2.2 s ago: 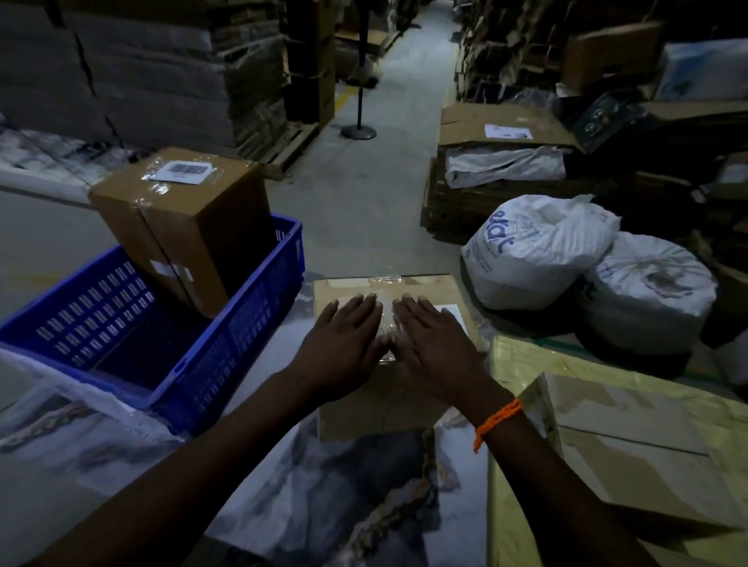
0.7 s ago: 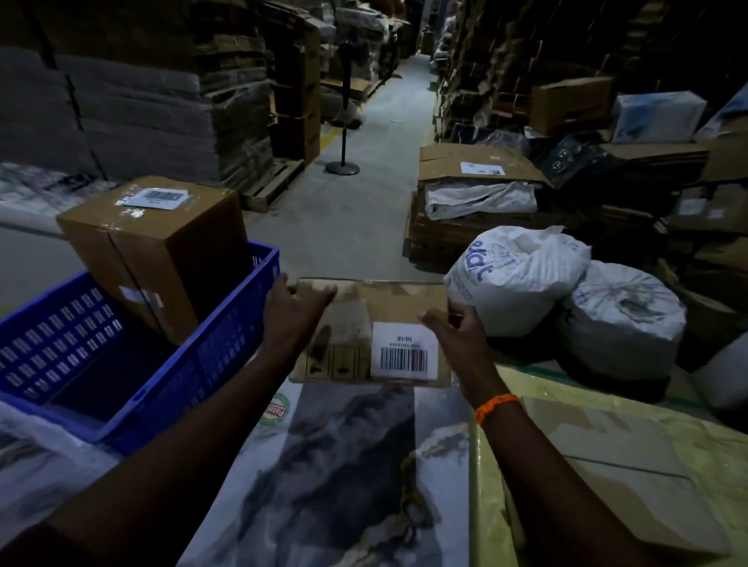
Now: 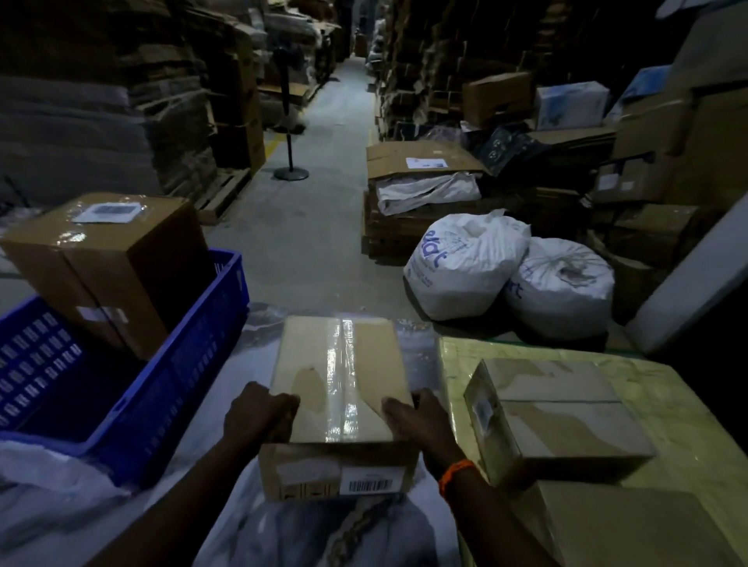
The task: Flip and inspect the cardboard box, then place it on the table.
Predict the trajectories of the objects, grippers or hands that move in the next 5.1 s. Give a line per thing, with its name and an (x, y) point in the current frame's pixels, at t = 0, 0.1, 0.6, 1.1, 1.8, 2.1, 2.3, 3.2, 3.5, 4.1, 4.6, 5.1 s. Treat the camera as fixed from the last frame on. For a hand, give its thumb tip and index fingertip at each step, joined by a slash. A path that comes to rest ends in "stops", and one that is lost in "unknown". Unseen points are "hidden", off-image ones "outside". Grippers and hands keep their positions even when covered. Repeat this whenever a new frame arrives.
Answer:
brown cardboard box with clear tape: (339, 403) (338, 423) (336, 454) (335, 433) (344, 385) (340, 390) (342, 389) (338, 393) (338, 395) (339, 375) (319, 421) (280, 348)
left hand: (300, 402)/(282, 414) (299, 431)/(280, 441) (283, 445)/(271, 441) (301, 382)/(294, 387) (278, 359)/(278, 374) (276, 370)/(260, 343) (314, 358)/(320, 330) (309, 397)/(306, 353) (306, 381)/(296, 345) (286, 391)/(267, 346) (253, 466)/(250, 437) (233, 402)/(225, 376)
right hand: (381, 399)/(395, 401) (380, 426)/(398, 427) (389, 447)/(405, 443) (366, 376)/(376, 377) (412, 368)/(414, 369) (396, 370)/(419, 341) (335, 368)/(351, 336) (342, 402)/(359, 353) (359, 377)/(378, 348) (393, 403)/(406, 366) (356, 490)/(383, 450) (294, 401)/(332, 365)

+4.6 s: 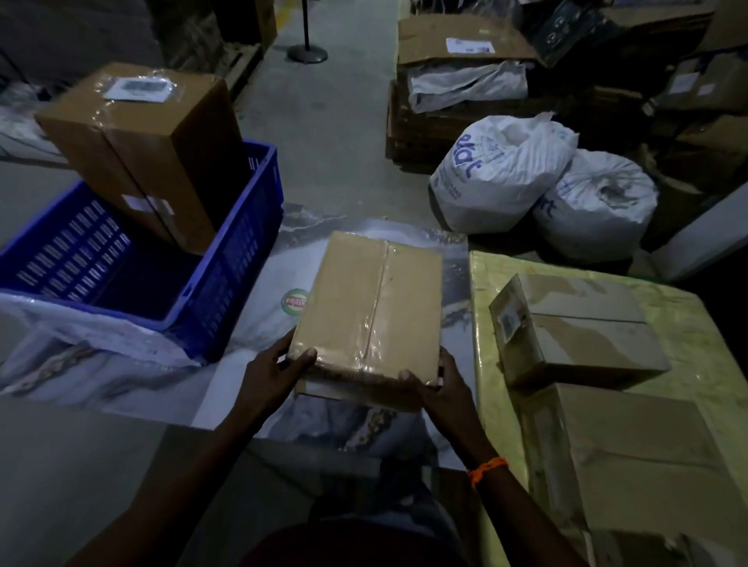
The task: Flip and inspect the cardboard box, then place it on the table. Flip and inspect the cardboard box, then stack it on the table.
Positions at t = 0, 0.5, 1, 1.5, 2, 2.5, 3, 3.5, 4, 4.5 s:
brown cardboard box with clear tape: (372, 316) (329, 255) (314, 225) stops
worn cardboard box with orange tape and UN 3481 mark: hidden hidden hidden hidden outside outside outside (483, 359) (410, 367) (414, 366)
left hand: (316, 348)/(309, 326) (286, 295)/(274, 271) (280, 270)/(274, 239) (338, 307)/(339, 280) (579, 506)/(587, 479) outside/(707, 538) (682, 491)/(681, 446) (405, 378)/(390, 352) (353, 426)/(335, 403) (367, 330)/(355, 316)
right hand: (404, 374)/(427, 344) (345, 297)/(377, 268) (330, 264)/(347, 238) (364, 307)/(381, 279) (638, 542)/(648, 521) outside outside (525, 413)/(545, 389) (449, 435)/(474, 402) (454, 338)/(471, 328)

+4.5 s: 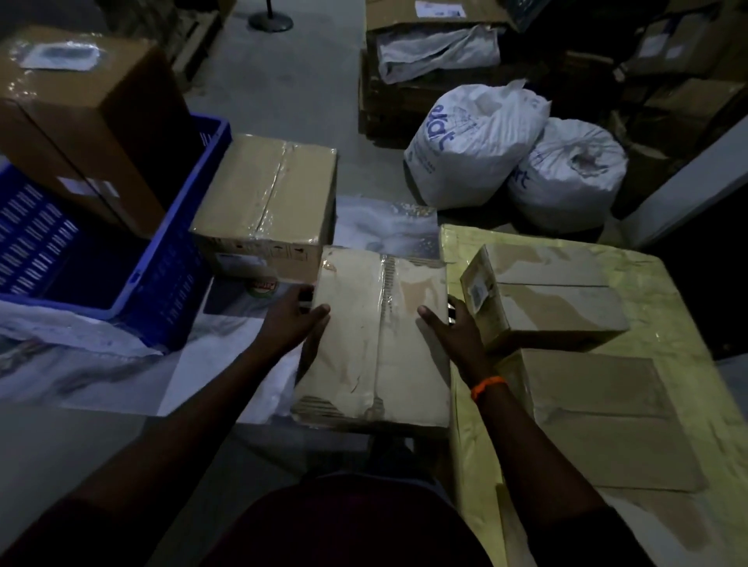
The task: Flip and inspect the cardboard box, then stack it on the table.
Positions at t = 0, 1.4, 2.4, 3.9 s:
worn cardboard box with orange tape and UN 3481 mark: (376, 339) (416, 272) (439, 253) (415, 331)
left hand: (329, 307)/(318, 294) (348, 266)/(338, 264) (379, 273)/(366, 219) (359, 313)/(348, 295)
right hand: (418, 310)/(436, 300) (478, 289)/(484, 285) (490, 271)/(501, 250) (460, 319)/(471, 307)

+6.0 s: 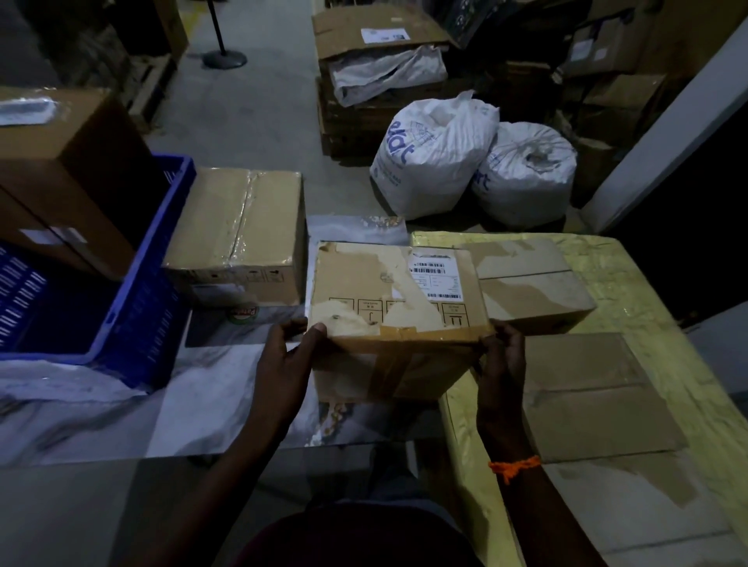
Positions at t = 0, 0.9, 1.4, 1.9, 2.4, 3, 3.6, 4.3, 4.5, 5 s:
worn cardboard box with orange tape and UN 3481 mark: (397, 316) (389, 297) (295, 309) (329, 340) (345, 336) (377, 327) (363, 364) (373, 361) (376, 343) (373, 340)
left hand: (321, 325)/(312, 319) (363, 311)/(356, 279) (253, 296)/(245, 276) (247, 362)/(243, 338) (264, 343)/(263, 312) (268, 308)/(283, 308) (277, 396)/(273, 391) (294, 305)/(292, 296) (275, 285)/(281, 290) (279, 358)/(273, 347)
right hand: (484, 326)/(486, 318) (455, 271)/(459, 249) (344, 297)/(349, 287) (391, 316)/(407, 313) (407, 320)/(420, 314) (473, 284)/(462, 300) (437, 365)/(447, 369) (445, 278)/(437, 310) (467, 275)/(457, 300) (461, 341)/(469, 330)

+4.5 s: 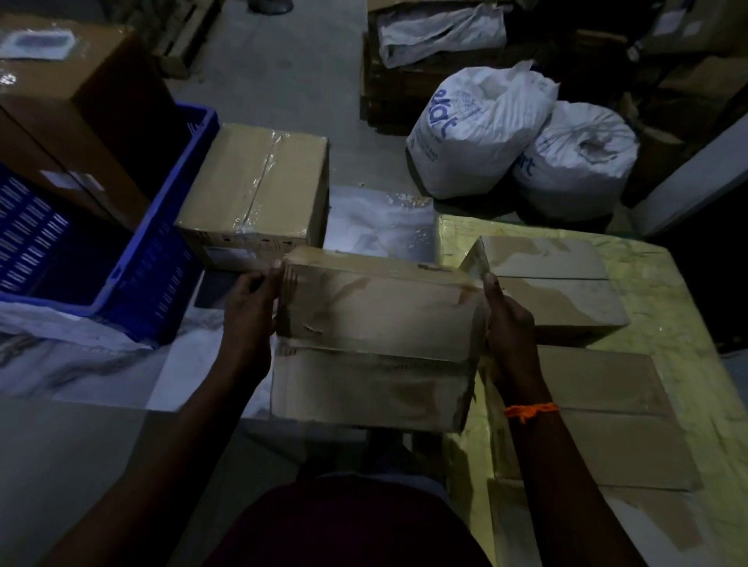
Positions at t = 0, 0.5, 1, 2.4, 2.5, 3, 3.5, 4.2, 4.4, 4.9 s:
worn cardboard box with orange tape and UN 3481 mark: (378, 339) (375, 334) (371, 333) (372, 326) (373, 328) (375, 334) (357, 357) (348, 351) stops
left hand: (277, 264)/(284, 269) (274, 341)/(269, 328) (290, 344)/(278, 305) (340, 315)/(327, 270) (337, 312)/(316, 261) (296, 290)/(298, 285) (269, 350)/(249, 316) (299, 367)/(289, 325) (323, 342)/(324, 306) (318, 364)/(316, 323)
right hand: (488, 278)/(473, 304) (470, 348)/(481, 337) (455, 352)/(482, 329) (405, 317)/(427, 270) (413, 310)/(449, 266) (457, 301)/(455, 304) (456, 358)/(467, 338) (364, 362)/(391, 324) (334, 338)/(346, 302) (338, 362)/(354, 318)

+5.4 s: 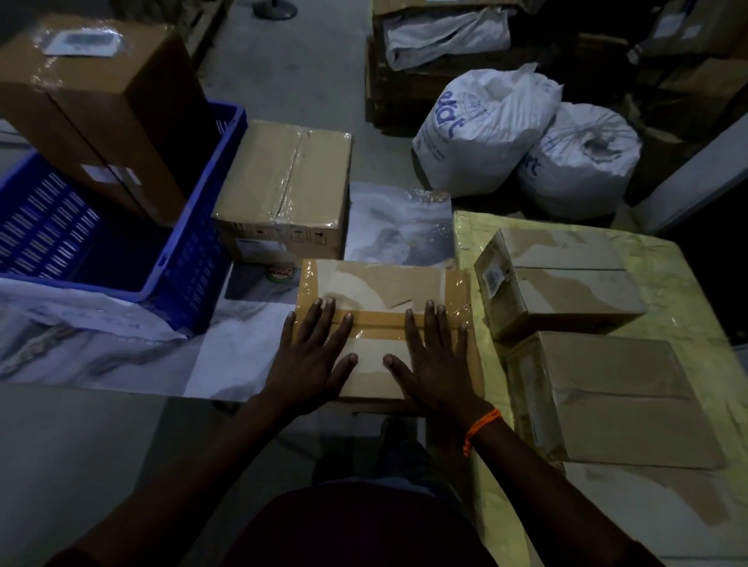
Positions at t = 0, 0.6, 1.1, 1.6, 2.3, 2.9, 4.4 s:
worn cardboard box with orange tape and UN 3481 mark: (386, 333) (387, 334) (388, 303) (386, 319) (386, 317) (384, 315) (379, 332)
left hand: (353, 355)/(344, 316) (334, 310)/(310, 282) (291, 284)/(292, 277) (289, 335)/(286, 321) (361, 318)/(361, 293) (350, 315)/(343, 273) (296, 354)/(286, 341)
right hand: (386, 356)/(411, 309) (443, 304)/(460, 291) (493, 288)/(486, 286) (484, 330)/(485, 324) (376, 318)/(377, 284) (402, 316)/(415, 269) (450, 361)/(465, 351)

